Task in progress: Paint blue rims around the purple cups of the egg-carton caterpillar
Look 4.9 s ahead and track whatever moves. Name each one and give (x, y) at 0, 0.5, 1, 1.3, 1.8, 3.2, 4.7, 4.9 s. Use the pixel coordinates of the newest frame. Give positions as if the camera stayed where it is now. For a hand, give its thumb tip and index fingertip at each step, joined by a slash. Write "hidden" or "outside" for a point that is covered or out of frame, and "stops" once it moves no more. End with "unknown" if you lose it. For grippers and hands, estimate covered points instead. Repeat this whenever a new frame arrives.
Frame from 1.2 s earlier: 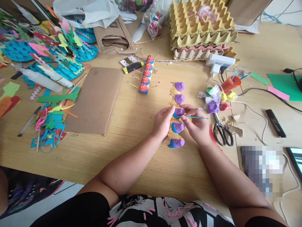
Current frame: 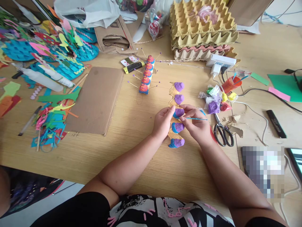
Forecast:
left hand: (176, 103)/(179, 111) (176, 103)/(180, 112) (176, 103)/(179, 111) (177, 103)/(180, 112) (170, 98)/(179, 111) (172, 101)/(182, 109) (175, 101)/(181, 109) (175, 101)/(179, 110)
right hand: (179, 119)/(183, 120) (179, 119)/(183, 120) (180, 118)/(183, 119) (179, 118)/(183, 120) (187, 114)/(191, 116) (180, 119)/(183, 119) stops

